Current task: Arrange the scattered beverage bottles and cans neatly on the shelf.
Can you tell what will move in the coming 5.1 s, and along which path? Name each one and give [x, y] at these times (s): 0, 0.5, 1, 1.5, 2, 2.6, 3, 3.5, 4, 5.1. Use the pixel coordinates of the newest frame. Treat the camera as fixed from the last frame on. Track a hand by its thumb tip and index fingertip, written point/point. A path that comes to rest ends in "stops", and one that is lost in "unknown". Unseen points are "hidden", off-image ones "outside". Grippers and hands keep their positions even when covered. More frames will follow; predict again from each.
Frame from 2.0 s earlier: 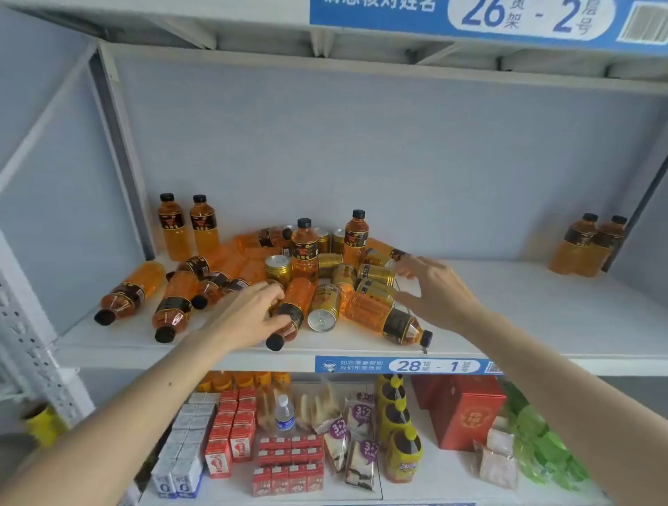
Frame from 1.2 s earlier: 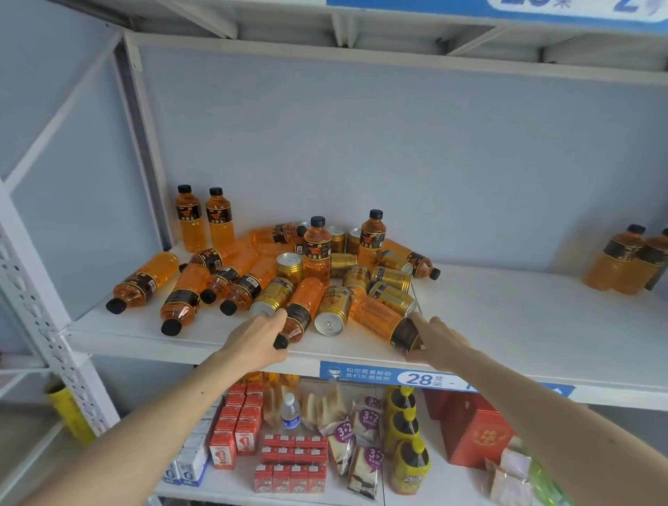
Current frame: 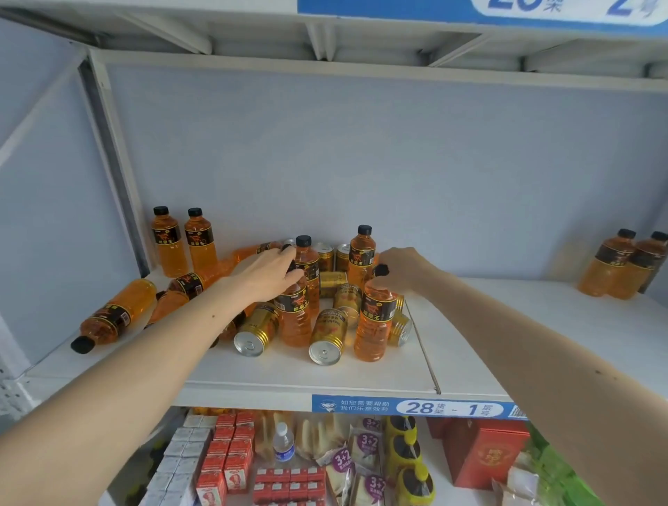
orange drink bottle: [293, 310] [287, 299] [310, 278] [390, 260] [525, 280] [561, 272] [558, 264] [548, 265] [545, 262] [541, 258]
orange drink bottle: [376, 315] [377, 308] [392, 296] [474, 281] [625, 296] [636, 276] [606, 263] [592, 262] [583, 263] [575, 262]
left hand: [302, 265]/[290, 258] [300, 251]/[290, 251] [324, 226]/[312, 227] [413, 212]/[400, 209] [548, 235]/[532, 232] [579, 234]/[566, 230] [574, 230]/[562, 225] [561, 232]/[553, 226] [561, 229]/[552, 224] [561, 228]/[547, 216]
right hand: [367, 279]/[381, 276] [374, 270]/[383, 267] [391, 255]/[398, 251] [475, 234]/[479, 231] [611, 254]/[613, 249] [623, 245]/[626, 240] [599, 235]/[598, 226] [585, 235]/[584, 228] [582, 235]/[580, 229] [586, 222]/[590, 211]

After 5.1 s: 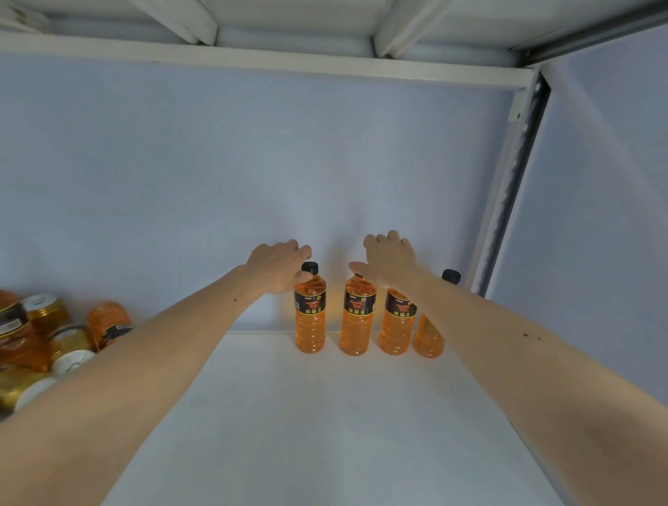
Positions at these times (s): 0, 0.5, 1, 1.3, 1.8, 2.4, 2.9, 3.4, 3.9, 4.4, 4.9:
gold drink can: outside outside outside outside outside outside outside outside [52, 417] [176, 351] [213, 331]
gold drink can: [19, 392] [19, 392] [19, 392] [19, 392] [12, 392] [29, 390] [80, 397] [74, 397] [133, 394] [229, 349] [249, 330]
left hand: [313, 268]/[308, 250] [208, 284]/[205, 267] [16, 343]/[14, 328] outside outside outside outside/[26, 369] outside/[14, 394] [34, 425]/[80, 374] [164, 355]/[188, 322] [203, 330]/[228, 306]
right hand: [349, 258]/[367, 242] [284, 256]/[281, 240] [153, 310]/[150, 289] [74, 347]/[81, 324] [8, 421]/[30, 375] [32, 410]/[52, 358] [58, 390]/[86, 366] [65, 397]/[85, 368] [128, 390]/[150, 356] [226, 341]/[240, 319] [245, 323]/[257, 304]

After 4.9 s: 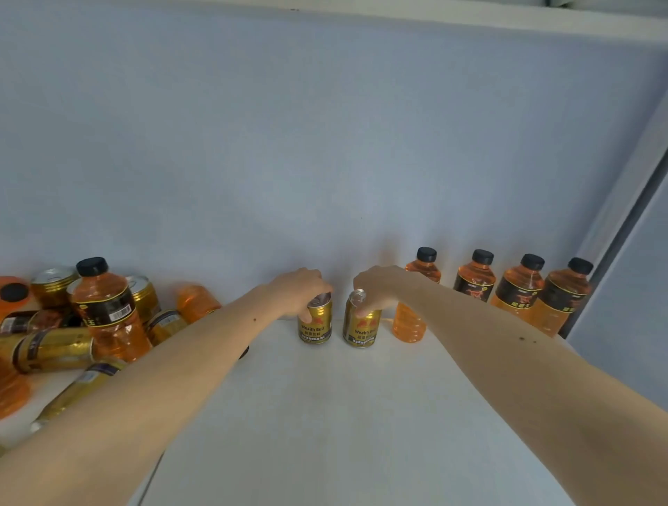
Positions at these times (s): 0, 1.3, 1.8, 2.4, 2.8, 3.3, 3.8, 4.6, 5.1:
gold drink can: [167, 327] [167, 327] [167, 327] [184, 345] [187, 347] [200, 324] [206, 328] [231, 327] [271, 321]
orange drink bottle: [200, 306] [200, 306] [200, 306] [212, 318] [225, 317] [247, 292] [261, 308] [276, 322] [318, 330]
left hand: [309, 317]/[329, 292] [301, 316]/[314, 275] [206, 313]/[219, 283] [179, 368]/[198, 326] [170, 361]/[206, 327] [204, 328]/[206, 296] [211, 322]/[216, 293] [235, 325]/[241, 300] [276, 316]/[270, 303]
right hand: [355, 311]/[359, 290] [348, 312]/[350, 273] [259, 314]/[261, 287] [225, 358]/[241, 332] [250, 341]/[260, 322] [277, 267]/[277, 268] [267, 255]/[277, 258] [282, 278]/[295, 276] [325, 284]/[335, 282]

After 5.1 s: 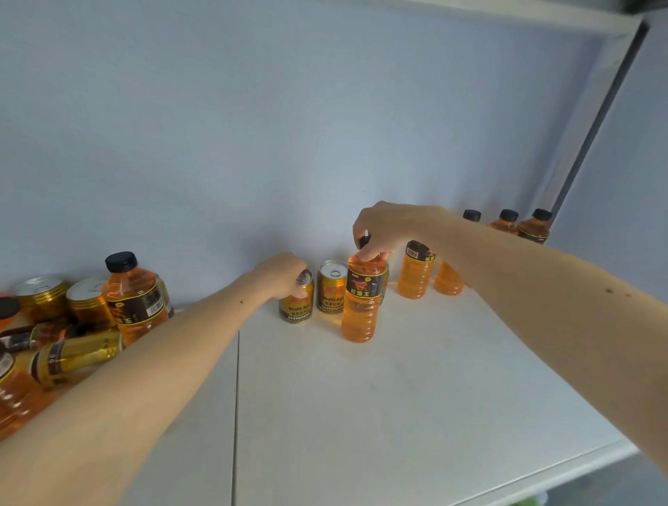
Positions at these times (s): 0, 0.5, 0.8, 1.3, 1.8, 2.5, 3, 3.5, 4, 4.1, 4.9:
orange drink bottle: [363, 292] [366, 292] [390, 290] [528, 279] [583, 275] [568, 272] stops
gold drink can: [147, 403] [147, 403] [147, 403] [147, 403] [147, 403] [147, 403] [147, 403] [147, 403] [146, 396] [149, 396] [167, 370]
orange drink bottle: [136, 299] [136, 299] [136, 299] [136, 299] [136, 299] [136, 299] [136, 299] [136, 299] [136, 299] [143, 308] [210, 304]
left hand: [304, 291]/[294, 281] [300, 292]/[293, 269] [341, 281]/[335, 243] [474, 276]/[462, 258] [520, 299]/[506, 281] [489, 302]/[474, 283] [358, 338]/[342, 319] [143, 423]/[126, 399] [168, 423]/[128, 380] [178, 415]/[137, 377] [158, 388]/[159, 337]
right hand: [356, 253]/[362, 250] [360, 253]/[364, 252] [384, 253]/[388, 250] [509, 246]/[509, 243] [569, 244]/[558, 241] [553, 231]/[543, 213] [397, 262]/[384, 248] [211, 322]/[208, 303] [140, 305]/[107, 258] [133, 294]/[99, 245] [179, 265]/[184, 252]

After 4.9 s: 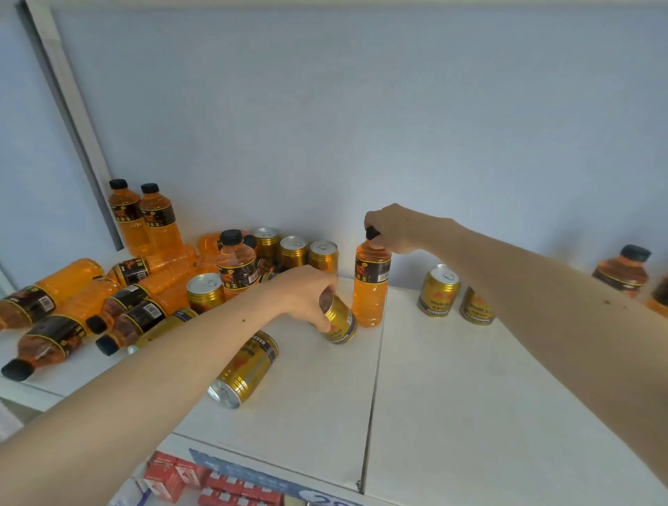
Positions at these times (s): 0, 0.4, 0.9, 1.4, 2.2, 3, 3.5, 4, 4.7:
gold drink can: [336, 317] [340, 320] [337, 320] [389, 322] [553, 338] [578, 347] [590, 353] stops
orange drink bottle: [372, 279] [382, 284] [383, 284] [456, 301] outside outside outside outside outside
left hand: [331, 326]/[335, 291] [351, 322]/[356, 289] [342, 323]/[355, 290] [400, 327]/[403, 294] [556, 340]/[543, 309] [571, 346]/[565, 323] [611, 343]/[606, 301] [663, 360]/[650, 327] [655, 358]/[643, 328]
right hand: [367, 239]/[370, 231] [375, 246]/[382, 234] [375, 246]/[385, 235] [465, 255]/[476, 251] outside outside outside outside outside

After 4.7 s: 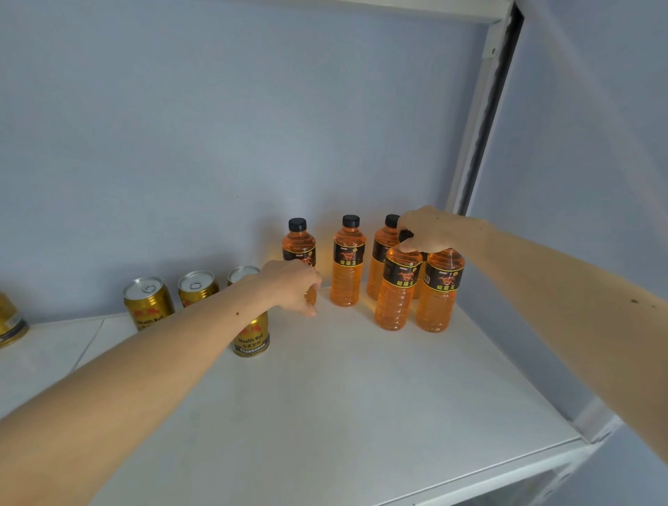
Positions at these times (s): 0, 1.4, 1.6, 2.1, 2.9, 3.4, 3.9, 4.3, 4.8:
orange drink bottle: outside outside outside outside outside outside outside [17, 359] [70, 356]
left hand: [319, 311]/[318, 286] [257, 304]/[257, 280] [182, 333]/[178, 308] outside outside outside outside outside outside
right hand: [394, 244]/[398, 233] [313, 236]/[308, 223] [239, 250]/[232, 237] outside outside outside outside outside outside/[16, 301]

